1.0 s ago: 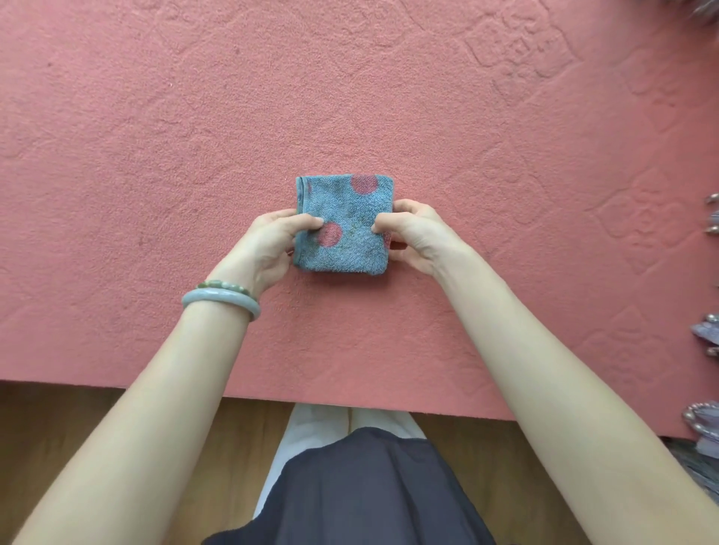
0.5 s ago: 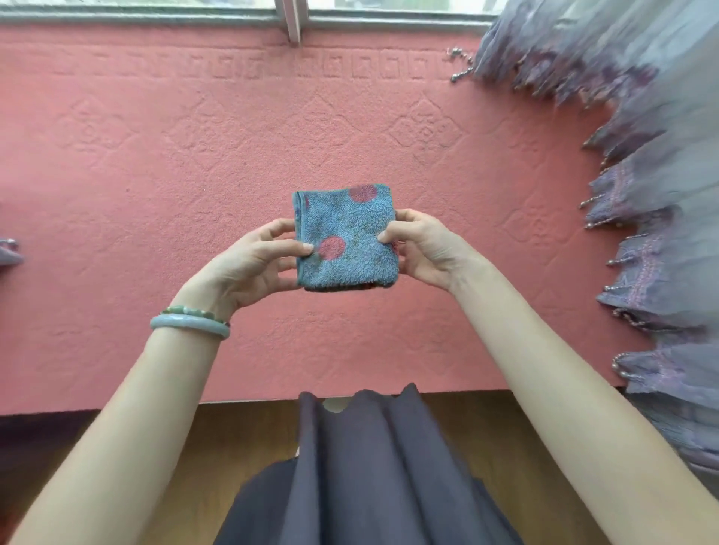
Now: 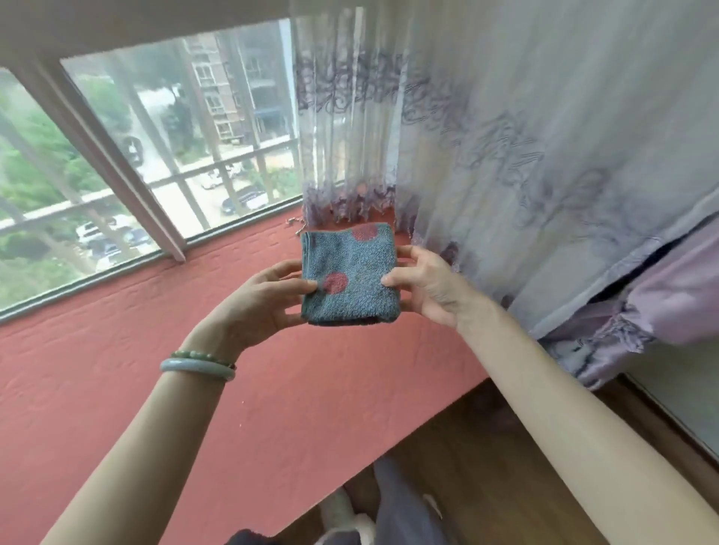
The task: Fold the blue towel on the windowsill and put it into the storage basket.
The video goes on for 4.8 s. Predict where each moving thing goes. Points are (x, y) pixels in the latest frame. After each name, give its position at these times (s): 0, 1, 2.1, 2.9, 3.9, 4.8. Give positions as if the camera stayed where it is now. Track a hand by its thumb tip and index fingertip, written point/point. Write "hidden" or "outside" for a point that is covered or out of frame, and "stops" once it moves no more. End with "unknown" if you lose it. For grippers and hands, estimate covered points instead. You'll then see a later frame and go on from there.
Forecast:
folded blue towel with pink dots: (349, 275) outside hidden hidden hidden hidden
left hand: (321, 290)/(327, 269) outside unknown
right hand: (379, 282)/(380, 256) outside unknown

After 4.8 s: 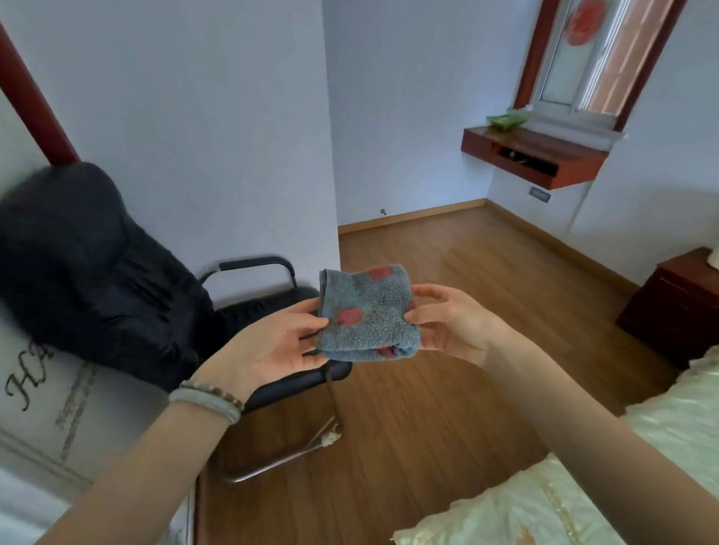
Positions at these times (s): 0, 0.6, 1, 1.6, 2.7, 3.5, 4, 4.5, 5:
folded blue towel with pink dots: (367, 312) (432, 223) (495, 189) (575, 165) outside outside outside outside outside
left hand: (330, 326)/(344, 303) (408, 219)/(419, 216) (473, 185)/(484, 184) (556, 159)/(569, 160) (710, 151)/outside outside outside outside outside
right hand: (401, 323)/(395, 296) (452, 230)/(453, 219) (510, 193)/(515, 190) (587, 170)/(593, 168) outside outside outside outside outside

